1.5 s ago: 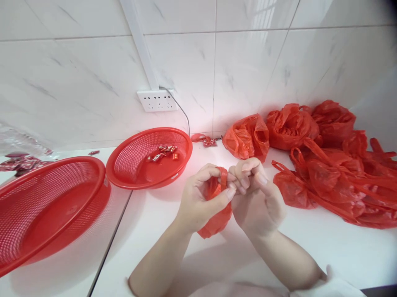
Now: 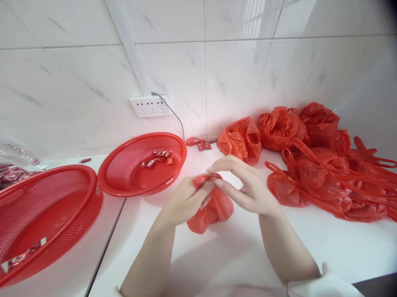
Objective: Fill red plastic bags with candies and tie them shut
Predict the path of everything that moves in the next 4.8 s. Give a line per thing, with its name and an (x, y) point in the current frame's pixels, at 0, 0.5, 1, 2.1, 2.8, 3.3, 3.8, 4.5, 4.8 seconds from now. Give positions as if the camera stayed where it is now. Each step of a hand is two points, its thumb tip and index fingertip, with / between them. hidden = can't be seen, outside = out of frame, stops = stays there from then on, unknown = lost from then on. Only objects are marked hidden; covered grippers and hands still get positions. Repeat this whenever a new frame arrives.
small red plastic bag of candies: (210, 208) (205, 207) (191, 201) (210, 208) (201, 180) (221, 194) (290, 181) (382, 165) (380, 164)
left hand: (219, 186)/(215, 201) (210, 170)/(210, 185) (191, 158)/(200, 166) (194, 191)/(206, 191) (170, 170)/(179, 160) (184, 181)/(195, 174) (192, 178)/(194, 173) (198, 180)/(199, 175) (197, 181)/(199, 177)
right hand: (218, 188)/(205, 182) (219, 184)/(203, 171) (231, 167)/(228, 159) (210, 169)/(200, 165) (254, 137)/(243, 146) (252, 152)/(251, 155) unknown

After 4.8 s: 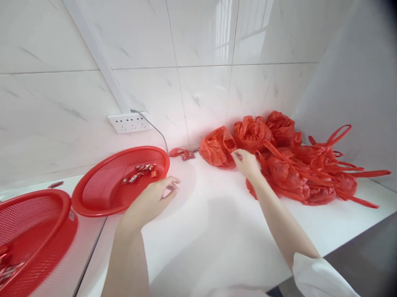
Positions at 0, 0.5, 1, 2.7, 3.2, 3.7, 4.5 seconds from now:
red plastic bag with handles: hidden hidden hidden hidden (173, 191) (186, 206) (204, 216)
red bag stuffed with spare bags: (218, 148) (219, 151) (227, 155) (222, 156) stops
left hand: (177, 189)/(180, 185) (175, 188)/(179, 184) (187, 187)/(187, 178) unknown
right hand: (235, 153)/(233, 153) (211, 163)/(213, 161) (214, 158)/(215, 156) (203, 179)/(199, 175) (204, 191)/(200, 186) (209, 189)/(210, 195) (225, 202)/(223, 200)

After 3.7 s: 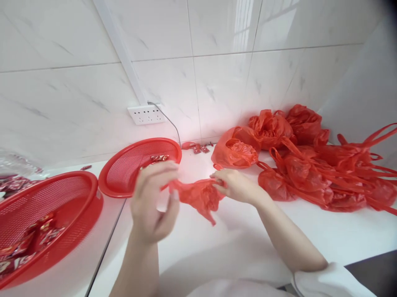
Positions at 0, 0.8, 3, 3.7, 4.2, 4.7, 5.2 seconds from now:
red plastic bag with handles: (198, 196) (213, 207) (194, 210) (187, 209) stops
red plastic mesh basket: (139, 167) (139, 167) (139, 167) (140, 167) (154, 153) (170, 153) (149, 150)
dark red wrapped candy: hidden hidden hidden hidden (178, 182) (182, 181) (169, 179)
left hand: (176, 188)/(180, 169) (205, 213)/(195, 219) (187, 228)/(192, 196) (159, 191)/(157, 189) (173, 197)/(173, 189) (181, 198)/(180, 186) (171, 196)/(169, 186)
right hand: (220, 182)/(220, 188) (235, 196)/(232, 195) (216, 215)/(198, 193) (196, 204)/(189, 194) (198, 185)/(193, 179) (194, 184)/(187, 179) (196, 171)/(196, 165)

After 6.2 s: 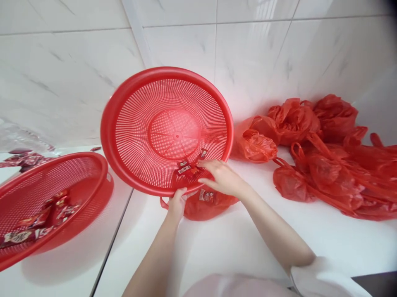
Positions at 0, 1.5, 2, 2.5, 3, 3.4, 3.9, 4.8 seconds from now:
red plastic mesh basket: (167, 132) (191, 136) (179, 135) (191, 137) (186, 134) (178, 134) (195, 138) (196, 133)
small shiny wrapped candy: hidden (208, 165) (211, 177) (218, 200) (218, 200) (218, 200) hidden hidden
orange-red wrapped candy: (195, 171) (201, 169) (196, 168) (202, 169) (209, 168) (212, 187) hidden hidden
dark red wrapped candy: (184, 167) (189, 170) (184, 169) (190, 171) (190, 170) (187, 171) (198, 173) (210, 168)
left hand: (187, 187)/(184, 176) (191, 189)/(190, 184) (186, 187)/(184, 181) (191, 189)/(188, 182) (189, 188)/(188, 179) (187, 186)/(185, 174) (195, 190)/(192, 176) (195, 190)/(194, 184)
right hand: (200, 180)/(197, 167) (210, 164)/(206, 162) (208, 180)/(205, 180) (207, 171)/(203, 172) (211, 170)/(202, 161) (210, 176)/(208, 176) (201, 178)/(194, 172) (210, 172)/(205, 167)

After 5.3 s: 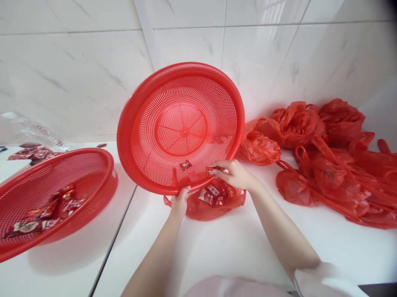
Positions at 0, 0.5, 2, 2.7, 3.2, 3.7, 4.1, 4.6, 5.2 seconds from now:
red plastic mesh basket: (181, 130) hidden (226, 95) (227, 96) (51, 245) outside outside (19, 235) (19, 235)
red plastic mesh basket: (54, 200) (54, 200) (54, 200) (99, 171) (152, 163) (195, 156) (192, 157) (176, 152) (179, 150)
right hand: (215, 171)/(207, 170) (205, 177)/(194, 167) (257, 139)/(253, 139) (268, 137)/(262, 135) (199, 189)/(189, 186) (93, 245)/(104, 242) (87, 232)/(96, 225) (166, 243)/(157, 239) (238, 191)/(238, 188)

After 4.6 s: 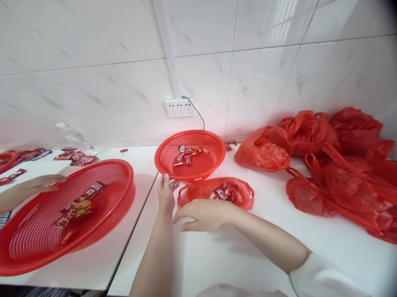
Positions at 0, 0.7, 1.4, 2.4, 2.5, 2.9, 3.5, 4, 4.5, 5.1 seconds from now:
red plastic bag with handles: (220, 193) (222, 200) (242, 227) (224, 193) (237, 199) (228, 202) (231, 207) (240, 196) (229, 180) (249, 187)
left hand: (167, 174)/(171, 175) (191, 197)/(189, 199) (248, 202)/(248, 198) (222, 168)/(214, 185) (231, 187)/(213, 200) (220, 173)/(220, 187) (228, 175)/(230, 189) (230, 173)/(223, 192) (195, 164)/(201, 158) (223, 173)/(217, 180)
right hand: (181, 233)/(172, 230) (247, 195)/(247, 193) (247, 194)/(241, 190) (242, 195)/(238, 199) (239, 184)/(233, 181) (226, 176)/(217, 171) (240, 167)/(237, 169) (238, 170)/(238, 176) (303, 142)/(278, 161) (236, 181)/(238, 166)

